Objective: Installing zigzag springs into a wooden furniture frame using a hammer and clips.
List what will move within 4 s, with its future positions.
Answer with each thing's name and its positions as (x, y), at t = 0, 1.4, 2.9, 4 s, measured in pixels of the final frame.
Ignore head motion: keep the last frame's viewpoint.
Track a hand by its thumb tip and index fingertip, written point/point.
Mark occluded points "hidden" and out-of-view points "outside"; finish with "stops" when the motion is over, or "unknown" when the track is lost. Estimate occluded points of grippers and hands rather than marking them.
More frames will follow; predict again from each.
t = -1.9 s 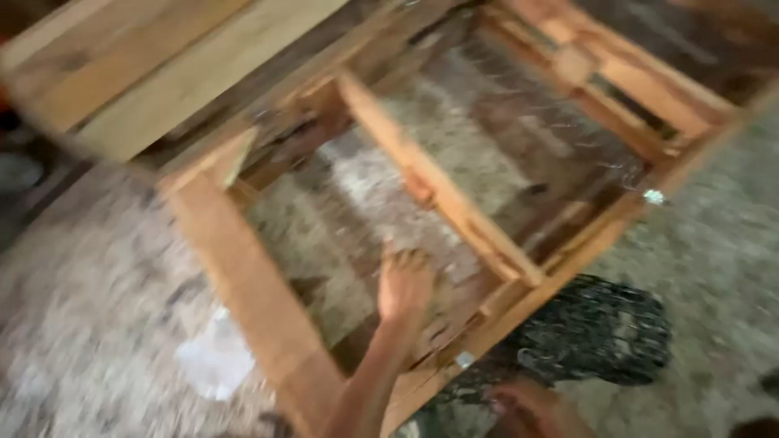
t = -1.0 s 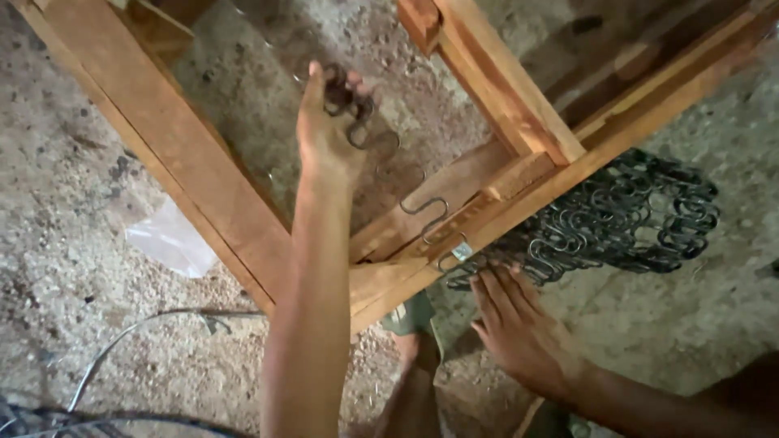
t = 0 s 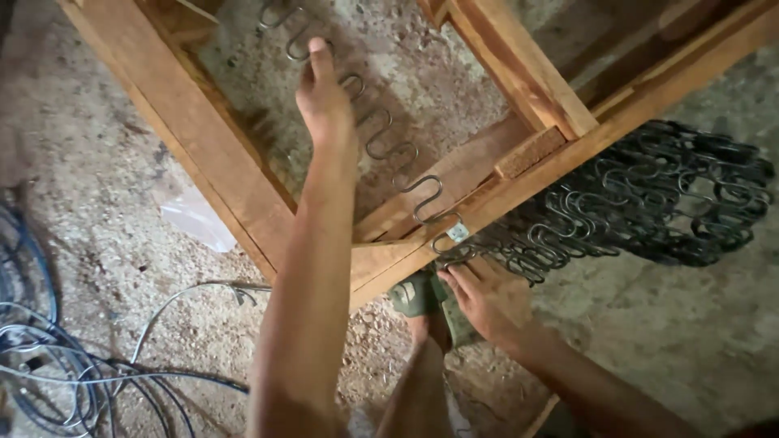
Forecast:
zigzag spring strip: (355, 103) (368, 111) (369, 125) (373, 132)
left hand: (310, 44)/(344, 50) (342, 17)/(329, 36) (340, 39)/(328, 46) (326, 59)/(313, 44)
right hand: (440, 277)/(447, 268) (453, 281)/(473, 285) (451, 302)/(454, 260) (455, 296)/(442, 256)

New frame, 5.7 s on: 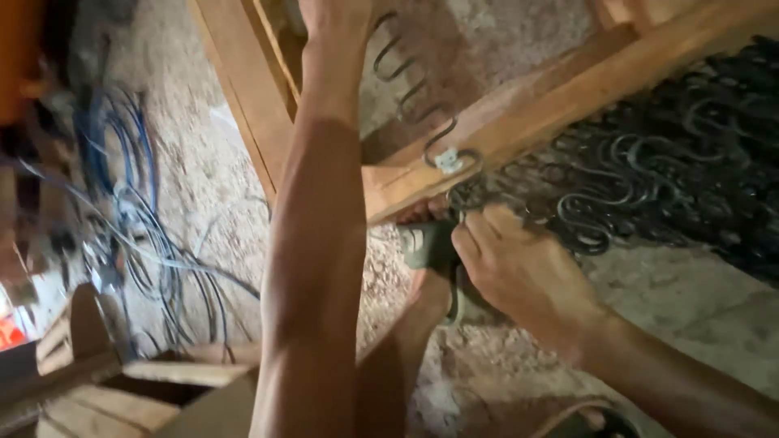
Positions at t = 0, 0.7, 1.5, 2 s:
zigzag spring strip: (389, 55) outside outside outside
right hand: (484, 255)/(485, 246) (493, 279)/(460, 234) outside outside

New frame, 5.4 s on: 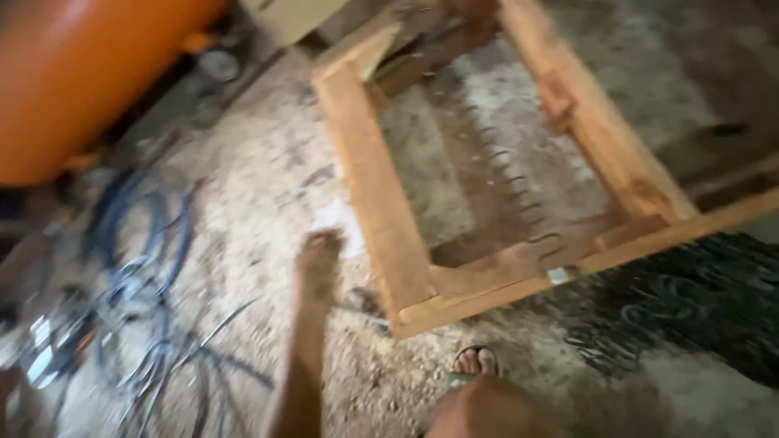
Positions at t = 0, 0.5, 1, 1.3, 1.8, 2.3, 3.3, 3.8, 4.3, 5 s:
wooden-handled hammer: hidden hidden outside (761, 408) (644, 345) (644, 358) outside outside (724, 321) (645, 312)
left hand: (314, 240)/(321, 236) (428, 274)/(441, 263) (523, 281)/(520, 263) (522, 286)/(524, 274) (520, 290)/(535, 276) (529, 288)/(540, 278) (436, 272)/(435, 247) (428, 258)/(430, 239) (534, 273)/(535, 257) (530, 280)/(542, 262)

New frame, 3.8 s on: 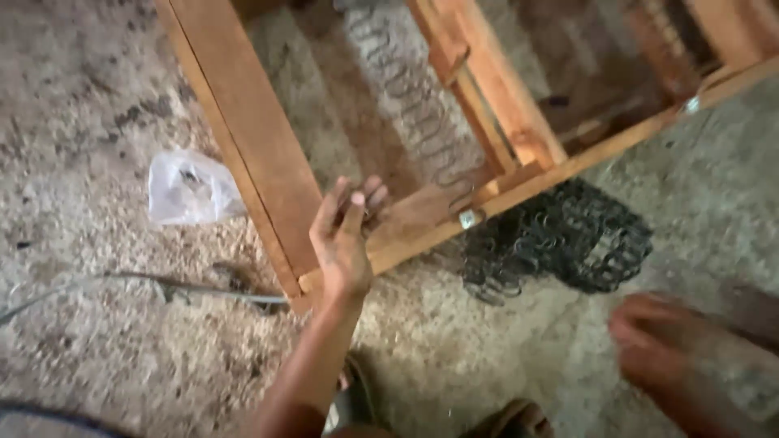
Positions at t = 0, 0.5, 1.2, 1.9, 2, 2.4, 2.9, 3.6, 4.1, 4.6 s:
wooden-handled hammer: (749, 322) (584, 247) (541, 238) (544, 232) (588, 213) (716, 189) (685, 312) (683, 242) (682, 303) (533, 240)
left hand: (355, 198)/(352, 178) (463, 216)/(466, 200) (451, 226)/(465, 207) (382, 199)/(377, 169) (384, 203)/(380, 172) (380, 201)/(379, 177) (379, 202)/(374, 176) (380, 202)/(379, 180) (382, 201)/(377, 177) (381, 205)/(371, 172)
right hand: (589, 321)/(611, 327) (598, 316)/(609, 312) (580, 310)/(603, 305) (597, 307)/(612, 303) (609, 308)/(621, 303) (596, 293)/(615, 292) (606, 299)/(606, 300) (579, 297)/(591, 294) (608, 308)/(612, 291) (575, 300)/(597, 297)

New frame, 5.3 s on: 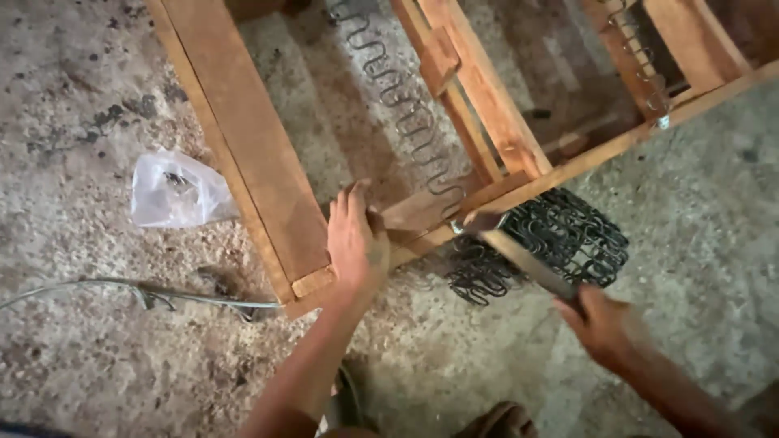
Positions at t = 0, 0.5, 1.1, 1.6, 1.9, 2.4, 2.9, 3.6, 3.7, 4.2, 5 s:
wooden-handled hammer: (523, 259) (569, 299) (629, 355) (654, 379) (645, 362) (643, 415) stops
knife with white handle: hidden hidden hidden hidden outside outside outside outside outside outside (637, 222)
left hand: (373, 215)/(367, 179) (379, 219)/(366, 185) (437, 151)/(409, 106) (436, 117)/(431, 86) (391, 129)/(382, 107) (552, 132)/(559, 85) (656, 133)/(650, 94) (641, 133)/(630, 105) (626, 134)/(618, 109) (554, 171)/(541, 165) (728, 91)/(710, 107)
right hand: (566, 307)/(587, 301) (558, 318)/(567, 298) (650, 340)/(651, 346) (619, 410)/(634, 411) (603, 391)/(616, 394) (660, 352)/(713, 351) (730, 294)/outside outside outside outside (678, 244)/(649, 238)

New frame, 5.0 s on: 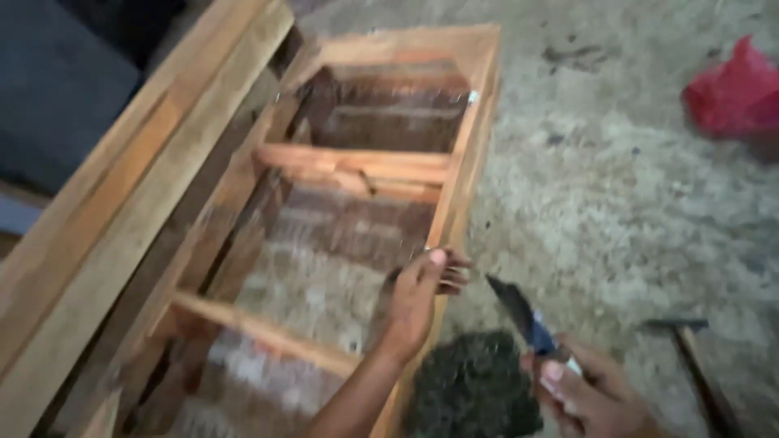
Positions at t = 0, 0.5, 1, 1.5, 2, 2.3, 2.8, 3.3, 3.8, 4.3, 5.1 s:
knife with white handle: (533, 328) (503, 411) outside outside outside (645, 432) (599, 375) (552, 368) (555, 346) (552, 352) outside
left hand: (437, 254)/(454, 249) outside outside outside outside outside outside outside outside outside outside
right hand: (550, 369)/(538, 364) outside outside outside outside outside (554, 392)/(568, 397) (522, 387)/(536, 388) (528, 383)/(544, 382) (529, 393)/(534, 392) outside

